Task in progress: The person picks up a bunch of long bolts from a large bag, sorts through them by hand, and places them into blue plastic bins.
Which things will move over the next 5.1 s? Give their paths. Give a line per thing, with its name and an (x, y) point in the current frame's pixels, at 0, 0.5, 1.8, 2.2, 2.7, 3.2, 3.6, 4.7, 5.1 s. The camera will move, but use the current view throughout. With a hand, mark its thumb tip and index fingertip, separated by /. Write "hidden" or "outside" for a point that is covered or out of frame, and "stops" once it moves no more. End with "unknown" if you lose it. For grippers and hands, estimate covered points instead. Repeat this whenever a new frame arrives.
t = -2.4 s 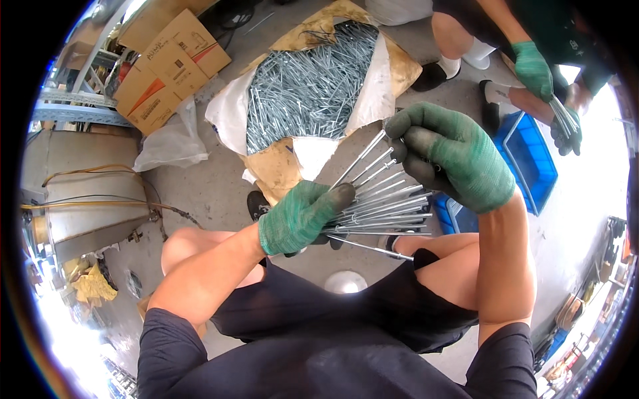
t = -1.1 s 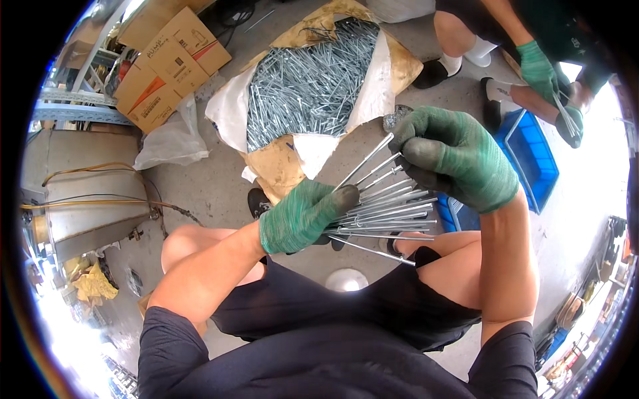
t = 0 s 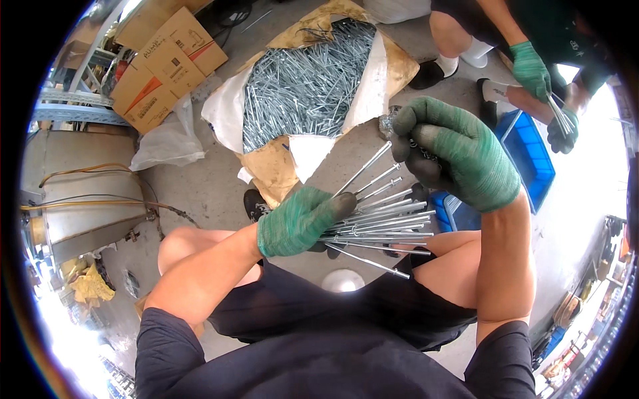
bunch of long silver bolts: (377, 216) (379, 221) (382, 228) (380, 230) (361, 232) (370, 177) (355, 182) (376, 148) (395, 165)
left hand: (341, 241)/(351, 208) (355, 205)/(339, 240) (360, 214)/(342, 241) (352, 221)/(344, 239) (321, 222)/(332, 231) (335, 179)/(331, 211) (325, 176)/(332, 207) (334, 146)/(343, 163) (373, 167)/(374, 178)
right hand: (424, 135)/(401, 131) (416, 132)/(399, 126) (407, 152)/(397, 159) (450, 65)/(457, 94) (414, 106)/(409, 114) (418, 52)/(403, 63) (354, 149)/(366, 134) (472, 109)/(434, 81) (452, 146)/(432, 128)

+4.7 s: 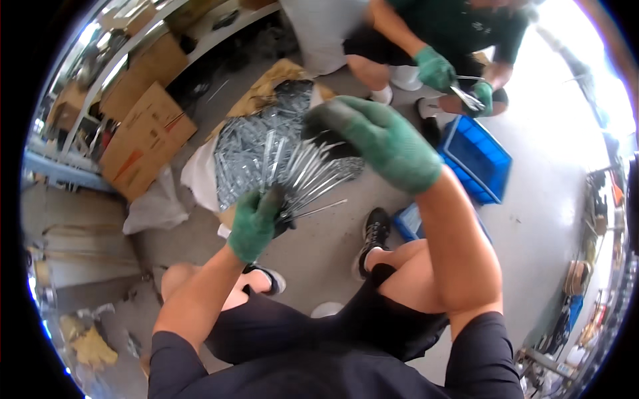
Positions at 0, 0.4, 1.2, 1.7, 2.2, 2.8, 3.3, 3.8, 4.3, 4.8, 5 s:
bunch of long silver bolts: (303, 182) (314, 189) (298, 169) (278, 150) (277, 114) (275, 112) (263, 114) (260, 125) (281, 132) (271, 121) (219, 156)
left hand: (270, 186)/(282, 198) (295, 193)/(303, 203) (282, 185)/(284, 191) (267, 159)/(278, 175) (265, 128)/(283, 146) (261, 123)/(284, 140) (246, 126)/(270, 134) (270, 159)/(258, 140) (276, 175)/(283, 158) (252, 159)/(263, 143) (244, 168)/(257, 149)
right hand: (325, 132)/(312, 122) (326, 160)/(324, 154) (317, 133)/(311, 133) (278, 143)/(289, 126) (314, 83)/(294, 83) (297, 87)/(299, 93) (279, 132)/(278, 135) (273, 157)/(280, 142) (272, 135)/(271, 138) (266, 117)/(267, 107) (227, 154)/(230, 140)

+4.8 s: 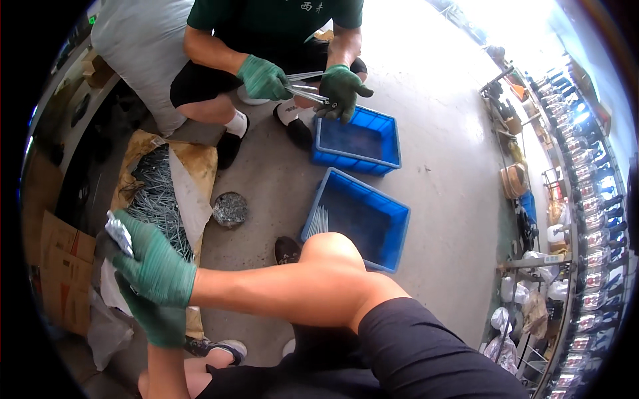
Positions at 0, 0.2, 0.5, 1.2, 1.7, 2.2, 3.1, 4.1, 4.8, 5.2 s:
bunch of long silver bolts: (122, 237) (106, 293) (99, 285) (105, 299) (108, 273) (94, 296) (147, 298) (73, 253) (258, 219) (349, 231)
left hand: (130, 278)/(133, 252) (131, 286)/(132, 260) (127, 281)/(130, 257) (127, 283)/(132, 255) (124, 292)/(136, 262) (123, 294)/(136, 263) (125, 276)/(150, 260) (113, 306)/(119, 282) (163, 267)/(179, 271) (176, 270)/(184, 275)
right hand: (109, 249)/(107, 234) (106, 295)/(102, 277) (98, 278)/(101, 258) (103, 280)/(112, 263) (94, 293)/(100, 287) (107, 325)/(102, 302) (98, 214)/(116, 242) (66, 272)/(83, 272) (256, 245)/(255, 229) (339, 235)/(341, 236)

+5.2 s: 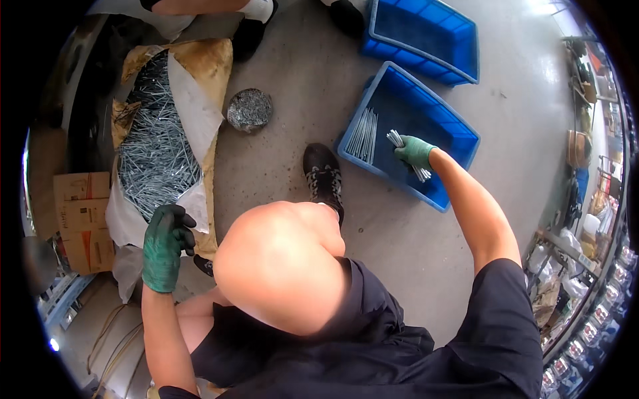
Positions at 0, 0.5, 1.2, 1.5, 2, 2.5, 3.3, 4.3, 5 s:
bunch of long silver bolts: (409, 156) (378, 141) (375, 139) (374, 135) (374, 135) (374, 135) hidden hidden hidden
left hand: (169, 212)/(182, 213) (180, 197)/(192, 203) (185, 206)/(196, 211) (186, 210)/(197, 214) (193, 217)/(203, 217) (230, 253)/(227, 243) (200, 273)/(204, 266) (193, 287)/(197, 284) (202, 283)/(207, 282)
right hand: (394, 152)/(397, 153) (373, 138)/(389, 139) (371, 154)/(392, 162) (368, 158)/(387, 167) (376, 155)/(394, 167) (266, 108)/(272, 104) (154, 143)/(157, 125) (154, 181)/(156, 158) (153, 176)/(161, 158)

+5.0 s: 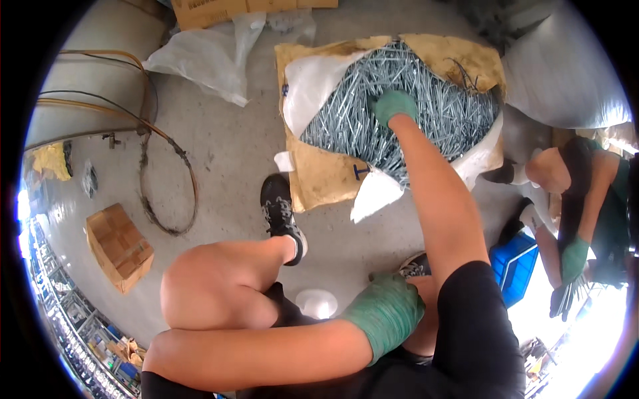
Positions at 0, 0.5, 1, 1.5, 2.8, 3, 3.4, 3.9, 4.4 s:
bunch of long silver bolts: hidden hidden hidden (411, 96) (457, 85) (487, 85) (523, 122) (590, 196) (563, 292)
left hand: (398, 311)/(396, 312) (395, 310)/(395, 307) (391, 312)/(393, 307) (391, 319)/(396, 310) (393, 320)/(394, 314) (391, 323)/(393, 316) (455, 260)/(463, 205) (509, 223)/(518, 188) (508, 331)/(491, 321)
right hand: (371, 100)/(389, 104) (382, 108)/(390, 99) (389, 107)/(412, 86) (402, 106)/(421, 78) (436, 81)/(441, 73) (477, 60)/(480, 77) (554, 66)/(555, 99) (625, 153)/(611, 200) (610, 256)/(589, 272)

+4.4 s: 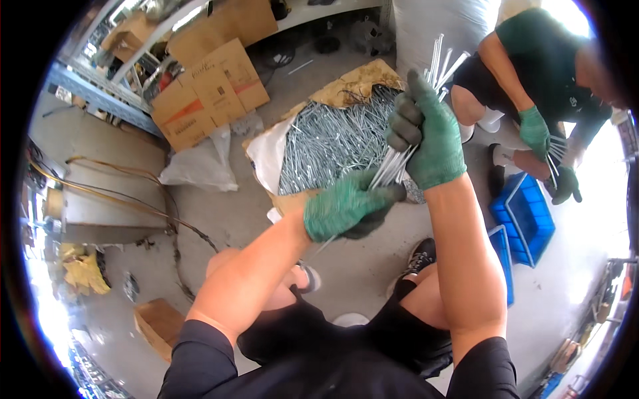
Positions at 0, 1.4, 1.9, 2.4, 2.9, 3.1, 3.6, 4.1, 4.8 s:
bunch of long silver bolts: (411, 130) (451, 138) (441, 166) (427, 152) (460, 154) (480, 149) (445, 151) (377, 195) (437, 171)
left hand: (402, 190)/(400, 201) (427, 231)/(423, 203) (420, 235)/(415, 208) (421, 205)/(412, 188) (424, 201)/(418, 216) (413, 194)/(409, 209) (392, 160)/(397, 167) (355, 130)/(372, 126) (376, 129)/(408, 154)
right hand: (417, 73)/(420, 100) (445, 142)/(426, 111) (457, 113)/(439, 121) (424, 127)/(409, 155) (495, 94)/(481, 117) (515, 99)/(501, 118) (424, 133)/(424, 153) (358, 200)/(363, 218) (423, 147)/(419, 163)

